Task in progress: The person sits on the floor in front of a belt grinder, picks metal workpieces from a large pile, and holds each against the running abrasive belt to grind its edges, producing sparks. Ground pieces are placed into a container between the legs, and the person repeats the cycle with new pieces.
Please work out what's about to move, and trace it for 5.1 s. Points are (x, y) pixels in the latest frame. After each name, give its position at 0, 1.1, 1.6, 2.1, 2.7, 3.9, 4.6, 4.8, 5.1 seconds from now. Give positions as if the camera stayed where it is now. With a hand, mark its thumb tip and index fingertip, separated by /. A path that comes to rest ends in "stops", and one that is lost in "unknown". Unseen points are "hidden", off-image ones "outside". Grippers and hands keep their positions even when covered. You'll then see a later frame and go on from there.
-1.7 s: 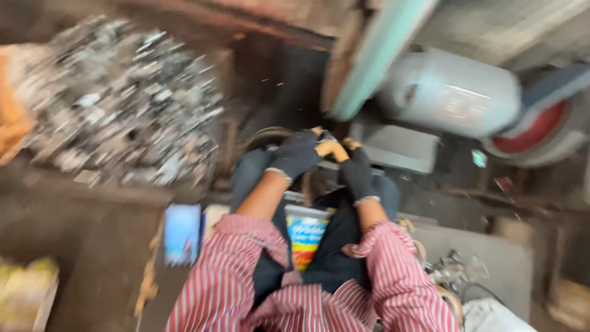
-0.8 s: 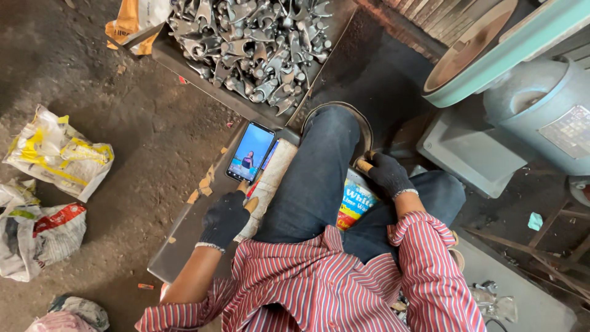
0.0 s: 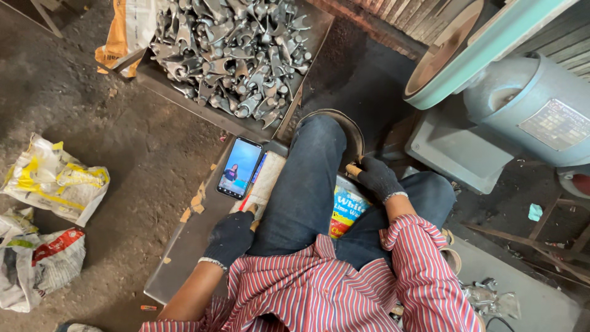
forked metal workpiece: hidden hidden hidden (329, 113) (380, 170) (384, 142) (405, 134) (414, 127) (368, 154)
left hand: (252, 225)/(250, 221) (256, 217)/(248, 199) (274, 110)/(271, 104) (327, 129)/(325, 123) (374, 176)/(374, 179) (385, 148)/(384, 146) (404, 129)/(406, 133) (408, 133)/(403, 128) (270, 86)/(271, 61)
right hand: (348, 166)/(358, 165) (346, 168)/(357, 166) (345, 164)/(351, 160) (342, 160)/(362, 139) (386, 179)/(382, 164) (398, 153)/(388, 155) (412, 142)/(406, 141) (416, 136)/(411, 135) (377, 159)/(382, 149)

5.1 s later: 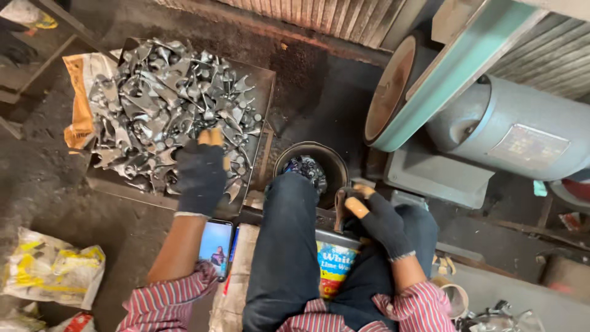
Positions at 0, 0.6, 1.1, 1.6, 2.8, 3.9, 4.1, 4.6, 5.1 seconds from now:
forked metal workpiece: hidden (353, 204) (373, 173) (369, 161) (380, 158) hidden hidden hidden hidden
forked metal workpiece: hidden hidden hidden hidden hidden (350, 192) (364, 187) (370, 159) (366, 188)
left hand: (223, 157)/(218, 133) (345, 213)/(340, 187) (363, 176)/(368, 174) (365, 162)/(360, 163) (379, 162)/(379, 158) (348, 204)/(349, 192) (356, 194)/(356, 200) (367, 160)/(362, 160) (369, 195)/(366, 178)
right hand: (351, 202)/(356, 187) (350, 211)/(349, 202) (378, 183)/(371, 176) (377, 164)/(370, 165) (386, 162)/(378, 162) (357, 199)/(346, 199) (372, 199)/(366, 195) (377, 160)/(371, 160) (373, 187)/(367, 184)

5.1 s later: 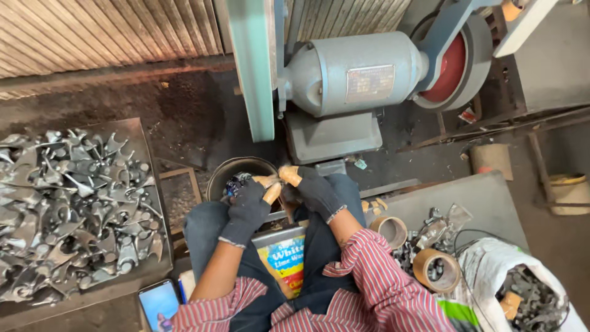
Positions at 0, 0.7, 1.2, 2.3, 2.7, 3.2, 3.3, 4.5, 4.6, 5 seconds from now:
forked metal workpiece: (277, 179) (277, 148) hidden hidden hidden hidden hidden hidden hidden hidden
forked metal workpiece: hidden hidden hidden hidden (269, 194) (267, 148) (267, 151) (265, 147) (268, 149) (282, 156)
left hand: (279, 184)/(272, 170) (276, 151)/(273, 151) (146, 166)/(138, 164) (137, 165)/(127, 162) (262, 200)/(248, 185) (261, 153)/(264, 152) (263, 155)/(263, 152) (262, 154)/(262, 151) (267, 154)/(267, 155) (260, 164)/(254, 160)
right hand: (283, 174)/(280, 174) (284, 146)/(279, 150) (269, 189)/(270, 178) (243, 235)/(243, 217) (279, 197)/(272, 191) (272, 150)/(270, 150) (272, 153)/(271, 153) (271, 147)/(267, 147) (273, 148)/(268, 151) (286, 160)/(295, 145)

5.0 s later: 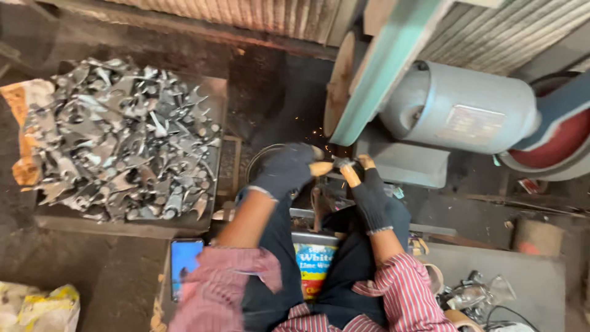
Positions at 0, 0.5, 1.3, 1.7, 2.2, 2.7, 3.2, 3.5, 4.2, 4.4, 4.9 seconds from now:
forked metal workpiece: hidden hidden (328, 180) (330, 154) (338, 170) (329, 149) (345, 154) (317, 173) hidden hidden hidden
forked metal workpiece: hidden hidden hidden hidden hidden hidden hidden hidden (319, 196) (329, 189) (334, 155)
left hand: (322, 165)/(316, 158) (201, 138)/(195, 140) (320, 184)/(322, 188) (326, 155)/(322, 153) (339, 186)/(337, 167) (324, 154)/(324, 153) (344, 157)/(344, 158) (270, 160)/(265, 154) (311, 203)/(305, 187) (326, 196)/(331, 191) (332, 157)/(330, 155)
right hand: (345, 169)/(358, 157) (291, 217)/(297, 194) (337, 189)/(331, 183) (335, 156)/(330, 156) (351, 173)/(350, 165) (336, 153)/(332, 152) (352, 160)/(344, 160) (334, 185)/(342, 171) (327, 201)/(320, 199) (339, 197)/(332, 190) (340, 159)/(335, 158)

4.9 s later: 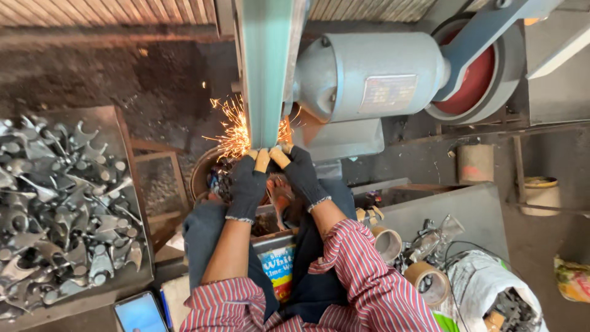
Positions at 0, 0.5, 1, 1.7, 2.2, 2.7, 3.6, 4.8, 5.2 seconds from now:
forked metal workpiece: (267, 149) (284, 147) (270, 156) (278, 149) hidden hidden hidden hidden hidden
forked metal workpiece: hidden hidden hidden hidden hidden (246, 206) (268, 150) (268, 146) (277, 143)
left hand: (265, 153)/(263, 151) (278, 158)/(278, 157) (265, 163)/(269, 164) (270, 161)/(265, 155) (119, 169)/(113, 160) (238, 207)/(233, 191) (264, 154)/(262, 154) (265, 154)/(267, 161) (278, 143)/(277, 142)
right hand: (274, 152)/(269, 153) (292, 151)/(290, 143) (276, 163)/(269, 161) (284, 153)/(295, 142) (240, 228)/(242, 206) (257, 206)/(251, 198) (271, 150)/(269, 156) (275, 151)/(266, 152) (280, 148)/(279, 143)

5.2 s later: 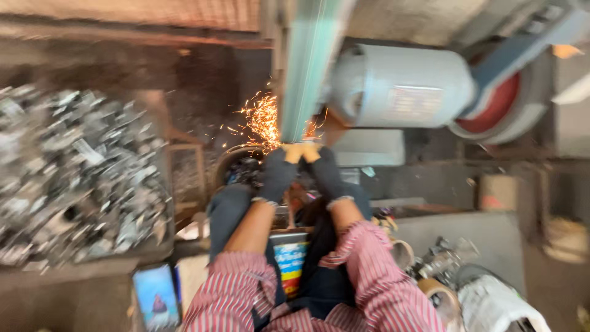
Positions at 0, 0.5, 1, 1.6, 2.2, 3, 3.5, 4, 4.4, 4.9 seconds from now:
forked metal workpiece: hidden hidden (291, 192) (292, 173) (301, 147) (290, 143) (304, 145) hidden hidden hidden
forked metal workpiece: hidden hidden hidden hidden hidden hidden hidden hidden (260, 172) (287, 187)
left hand: (301, 145)/(300, 144) (156, 140)/(146, 145) (293, 210)/(283, 186) (285, 178)/(289, 186) (299, 148)/(297, 147) (287, 151)/(289, 154) (302, 147)/(303, 143) (162, 141)/(163, 136) (256, 174)/(244, 150) (285, 194)/(282, 198)
right hand: (302, 149)/(302, 145) (272, 203)/(274, 188) (291, 194)/(288, 188) (298, 182)/(290, 180) (305, 150)/(302, 148) (296, 151)/(295, 149) (308, 147)/(304, 151) (268, 208)/(273, 195) (271, 186)/(263, 174) (300, 192)/(291, 195)

